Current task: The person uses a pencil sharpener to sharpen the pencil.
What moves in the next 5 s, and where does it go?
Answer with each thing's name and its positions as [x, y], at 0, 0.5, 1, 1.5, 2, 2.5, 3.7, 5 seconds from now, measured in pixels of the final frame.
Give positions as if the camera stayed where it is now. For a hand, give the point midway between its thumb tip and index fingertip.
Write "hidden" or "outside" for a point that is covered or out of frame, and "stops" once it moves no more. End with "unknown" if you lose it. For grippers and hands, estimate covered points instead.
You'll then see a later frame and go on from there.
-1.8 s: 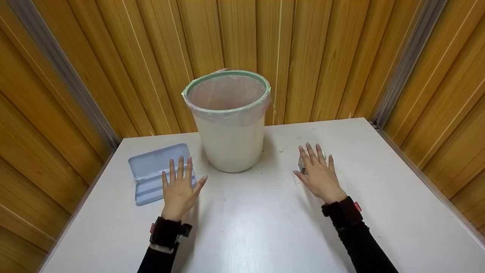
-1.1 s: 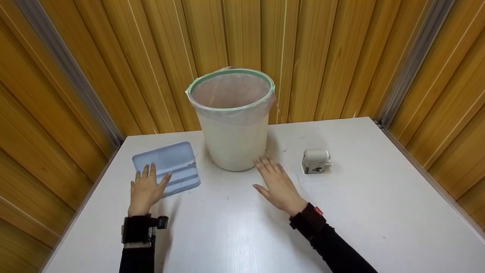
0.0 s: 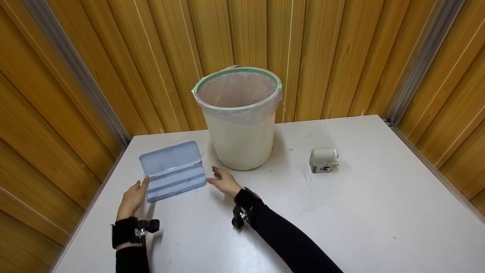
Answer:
light blue pencil case: [174, 171] [173, 171] [174, 170] [175, 178] [180, 183] [194, 188] [242, 191] [243, 191]
left hand: [148, 181] [152, 184] [152, 191] [149, 198] [156, 208] [168, 215] [215, 211] [238, 210]
right hand: [214, 175] [210, 176] [208, 179] [210, 182] [219, 187] [233, 195] [280, 208] [282, 208]

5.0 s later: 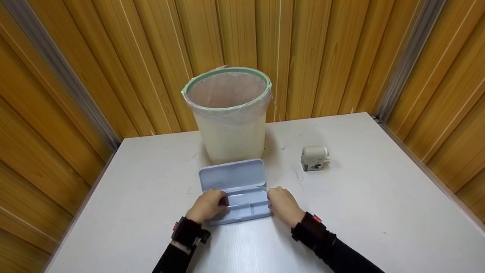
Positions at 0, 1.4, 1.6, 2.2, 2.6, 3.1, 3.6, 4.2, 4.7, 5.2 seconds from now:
white hand-crank pencil sharpener: [314, 159] [314, 159] [314, 159] [314, 159] [313, 158] [313, 159] [314, 164] [307, 183] [303, 188] [299, 190]
blue pencil: hidden [230, 187] [231, 187] [232, 188] [231, 187] [230, 187] [230, 187] [233, 188] [248, 191] [264, 190]
left hand: [231, 211] [225, 196] [224, 196] [225, 196] [224, 196] [224, 196] [224, 196] [226, 197] [243, 198] [257, 196]
right hand: [274, 207] [279, 190] [290, 171] [316, 156] [315, 156] [317, 158] [318, 163] [311, 180] [306, 186] [303, 188]

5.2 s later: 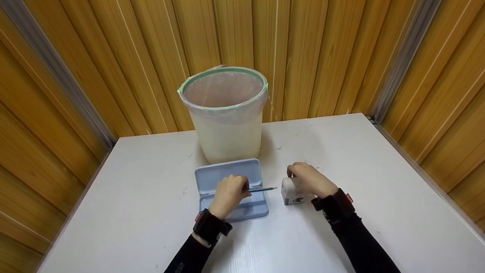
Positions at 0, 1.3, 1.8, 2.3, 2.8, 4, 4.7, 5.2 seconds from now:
blue pencil: [259, 190] [266, 189] [270, 188] [272, 188] [273, 188] [263, 189] stops
left hand: [253, 195] [264, 193] [268, 194] [271, 191] [272, 191] [305, 187] [300, 191] [302, 191]
right hand: [298, 188] [296, 189] [296, 190] [296, 189] [296, 189] [315, 196] [316, 200] [321, 205]

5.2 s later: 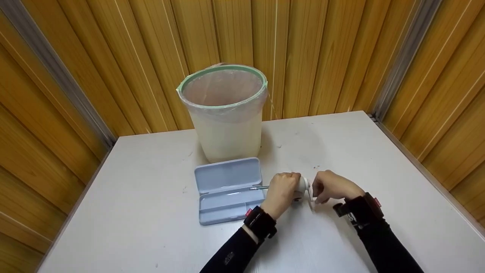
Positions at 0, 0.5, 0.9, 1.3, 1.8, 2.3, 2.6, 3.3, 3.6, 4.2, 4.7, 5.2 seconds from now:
right hand: [321, 204] [320, 188] [311, 173] [310, 182] [310, 194] [316, 203] [317, 205] [320, 195] [318, 190] [311, 171] [308, 173] [308, 185]

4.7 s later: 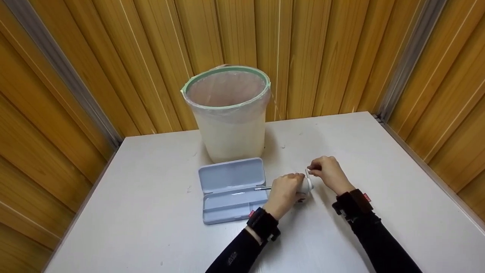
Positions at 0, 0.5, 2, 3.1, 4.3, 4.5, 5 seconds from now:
right hand: [313, 173] [312, 185] [318, 206] [322, 201] [321, 184] [321, 184] [319, 176]

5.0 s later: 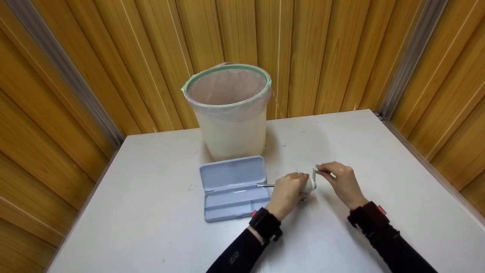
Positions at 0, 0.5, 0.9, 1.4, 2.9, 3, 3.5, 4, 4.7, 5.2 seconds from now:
right hand: [321, 173] [315, 170] [313, 171] [314, 171] [315, 191] [314, 193] [317, 201] [320, 204] [324, 197] [321, 188]

